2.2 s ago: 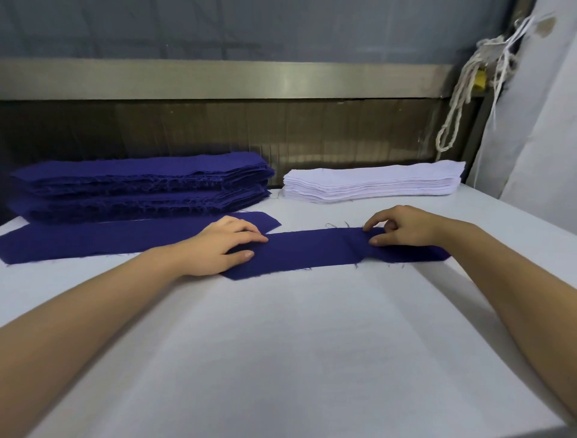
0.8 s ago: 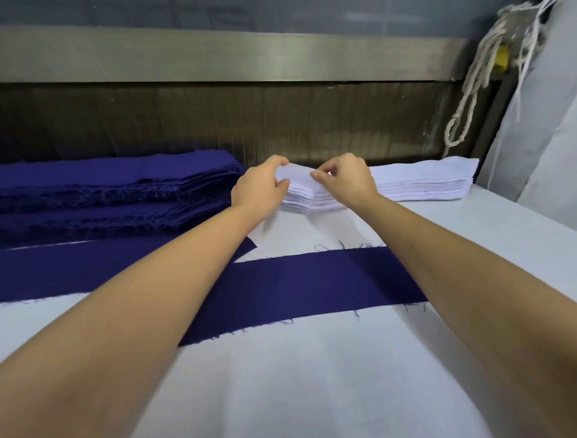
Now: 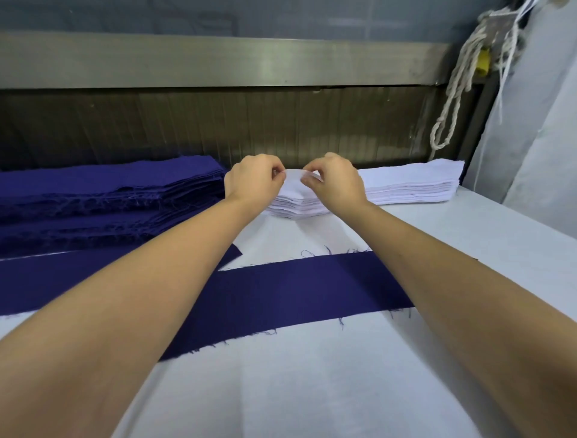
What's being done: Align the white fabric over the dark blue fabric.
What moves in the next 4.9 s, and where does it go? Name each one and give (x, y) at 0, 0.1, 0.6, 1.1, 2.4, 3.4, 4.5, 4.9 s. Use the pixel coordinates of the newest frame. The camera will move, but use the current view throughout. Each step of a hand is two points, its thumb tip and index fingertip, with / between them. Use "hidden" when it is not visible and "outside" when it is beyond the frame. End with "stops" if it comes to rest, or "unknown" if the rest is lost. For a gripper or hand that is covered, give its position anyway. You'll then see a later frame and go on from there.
white fabric strip: (371, 175) (376, 174) (329, 183) (308, 188) (310, 284) (301, 291) (304, 288) (304, 287)
left hand: (280, 167)/(282, 169) (274, 166)/(277, 168) (233, 170)/(239, 186) (223, 203)/(229, 184) (159, 293)/(172, 277) (152, 300)/(158, 296) (151, 307)/(169, 297) (151, 312)/(168, 296)
right hand: (305, 170)/(302, 169) (323, 173)/(318, 167) (401, 171)/(392, 169) (398, 169)/(387, 164) (430, 256)/(420, 238) (433, 248)/(421, 241) (435, 254)/(423, 241) (440, 257)/(429, 223)

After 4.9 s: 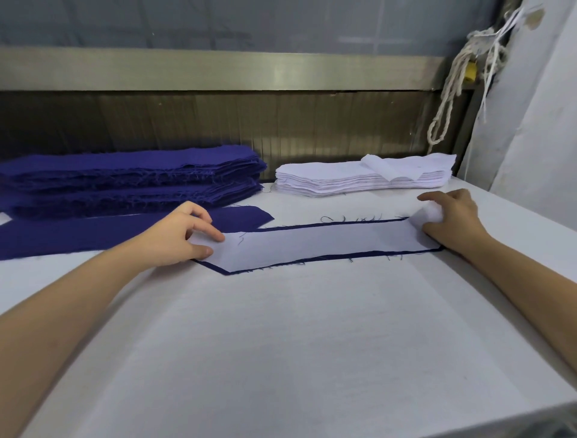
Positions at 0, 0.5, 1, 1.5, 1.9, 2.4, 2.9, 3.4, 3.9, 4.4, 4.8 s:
white fabric strip: (361, 169) (361, 169) (355, 168) (359, 166) (356, 165) (347, 165) (333, 175) (318, 205) (315, 235) (319, 235) (319, 227)
left hand: (213, 252)/(226, 239) (240, 210)/(247, 209) (292, 176)/(296, 172) (307, 168)/(309, 173) (303, 160)/(303, 161) (282, 157)/(283, 161) (254, 179)/(256, 178) (213, 192)/(226, 210) (210, 220)/(216, 206) (212, 225)/(229, 219) (205, 226)/(219, 215)
right hand: (428, 224)/(421, 198) (394, 193)/(383, 178) (389, 166)/(379, 154) (419, 152)/(420, 146) (409, 166)/(407, 151) (405, 168)/(404, 164) (419, 162)/(408, 160) (419, 198)/(408, 198) (409, 210)/(399, 207) (414, 210)/(405, 204) (433, 209)/(409, 202)

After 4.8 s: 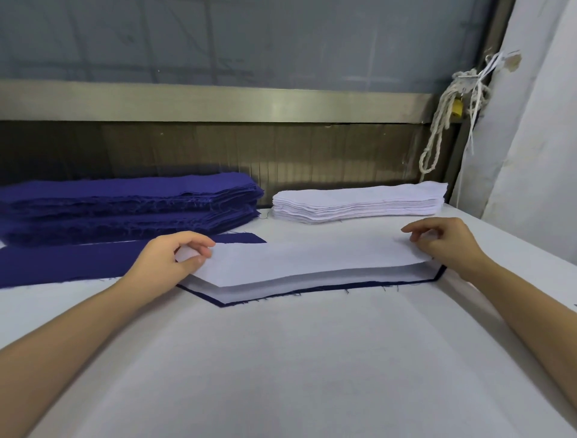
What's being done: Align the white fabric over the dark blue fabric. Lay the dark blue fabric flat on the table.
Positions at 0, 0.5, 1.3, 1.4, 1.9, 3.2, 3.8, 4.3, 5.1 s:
white fabric strip: (316, 257) (317, 270) (318, 269) (318, 268) (318, 269) (310, 276) stops
left hand: (202, 255)/(216, 244) (203, 266)/(219, 263) (208, 269)/(221, 265) (207, 269)/(220, 265) (206, 269)/(220, 265) (199, 238)/(206, 235) (185, 192)/(186, 185) (181, 190)/(181, 185) (160, 187)/(162, 174)
right hand: (427, 239)/(404, 231) (416, 250)/(399, 249) (419, 246)/(406, 247) (420, 246)/(406, 246) (430, 249)/(405, 247) (368, 236)/(358, 230) (221, 187)/(211, 180) (215, 178)/(215, 179) (214, 174)/(209, 175)

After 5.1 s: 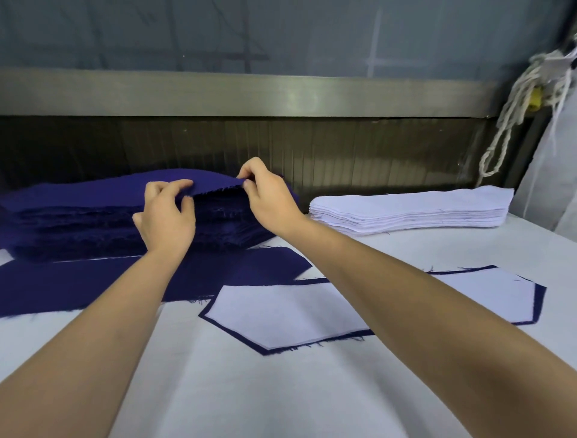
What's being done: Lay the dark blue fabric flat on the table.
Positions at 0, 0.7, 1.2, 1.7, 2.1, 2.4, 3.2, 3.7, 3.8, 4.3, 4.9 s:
dark blue fabric strip: (140, 187) (237, 205) (375, 283) (407, 321) (416, 320) (427, 344) (421, 340) (417, 335) (414, 333) (406, 328) (302, 306)
left hand: (184, 194)/(186, 178) (204, 209)/(205, 203) (222, 247)/(214, 245) (225, 260)/(233, 252) (216, 278)/(228, 265) (233, 303)/(246, 293) (233, 306)/(244, 300) (236, 308)/(253, 292) (236, 309)/(258, 289) (234, 303)/(256, 276) (137, 260)/(154, 232)
right hand: (248, 180)/(241, 181) (371, 202)/(366, 202) (470, 235)/(460, 250) (472, 267)/(474, 260) (512, 268)/(493, 262) (502, 277)/(493, 274) (526, 276)/(495, 272) (530, 279)/(491, 274) (524, 278)/(487, 269) (513, 282)/(490, 267) (417, 259)/(411, 251)

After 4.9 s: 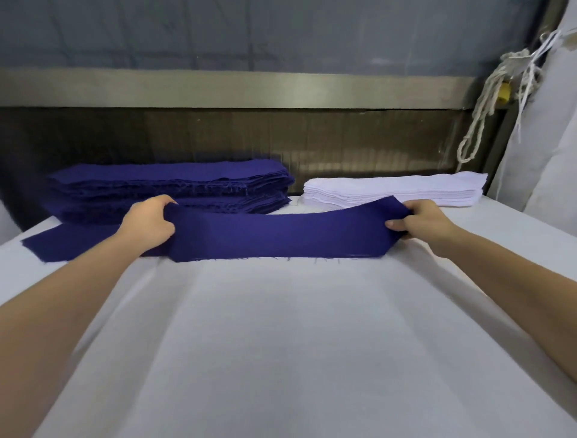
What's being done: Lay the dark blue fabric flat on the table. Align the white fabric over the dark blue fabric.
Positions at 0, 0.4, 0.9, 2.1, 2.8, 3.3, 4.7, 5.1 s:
dark blue fabric strip: (284, 235) (195, 234) (171, 237) stops
dark blue fabric strip: (171, 170) (171, 170) (171, 170) (184, 167) (204, 179) (292, 228) (355, 253) (355, 253)
left hand: (162, 223)/(175, 203) (99, 220)/(101, 209) (66, 229)/(68, 216) (178, 172)/(178, 160) (189, 187)/(187, 183) (246, 232)/(246, 231) (287, 243)/(299, 241) (301, 198)/(305, 197)
right hand: (390, 227)/(386, 221) (312, 216)/(307, 209) (288, 225)/(288, 215) (243, 166)/(239, 164) (295, 191)/(290, 193) (384, 233)/(380, 232) (379, 221)/(383, 208) (348, 189)/(344, 190)

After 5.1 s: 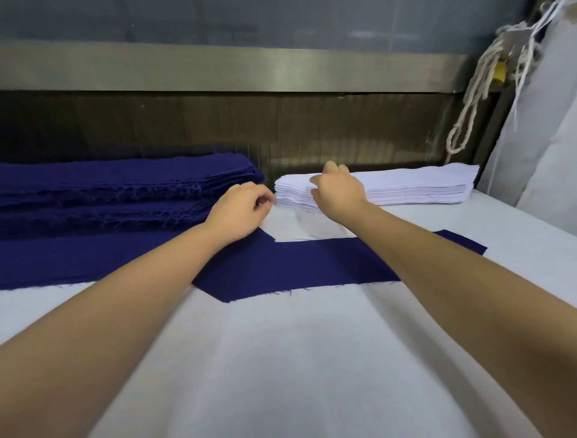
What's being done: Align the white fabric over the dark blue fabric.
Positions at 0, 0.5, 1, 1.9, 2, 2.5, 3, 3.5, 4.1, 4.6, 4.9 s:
white fabric strip: (379, 179) (381, 178) (380, 177) (337, 187) (331, 195) (319, 235) (326, 253) stops
left hand: (268, 200)/(274, 198) (285, 183)/(285, 167) (297, 170)/(308, 166) (245, 200)/(251, 178) (237, 207)/(245, 179) (211, 240)/(223, 218) (209, 241)/(216, 232) (193, 256)/(208, 238) (201, 262)/(210, 252) (199, 263)/(211, 254) (196, 265)/(214, 254)
right hand: (324, 187)/(321, 188) (327, 178)/(319, 181) (316, 166)/(311, 168) (389, 185)/(385, 184) (387, 194)/(384, 194) (406, 230)/(407, 236) (427, 231)/(428, 226) (446, 241)/(434, 232) (463, 237)/(442, 222) (460, 239)/(439, 235) (461, 238)/(437, 236)

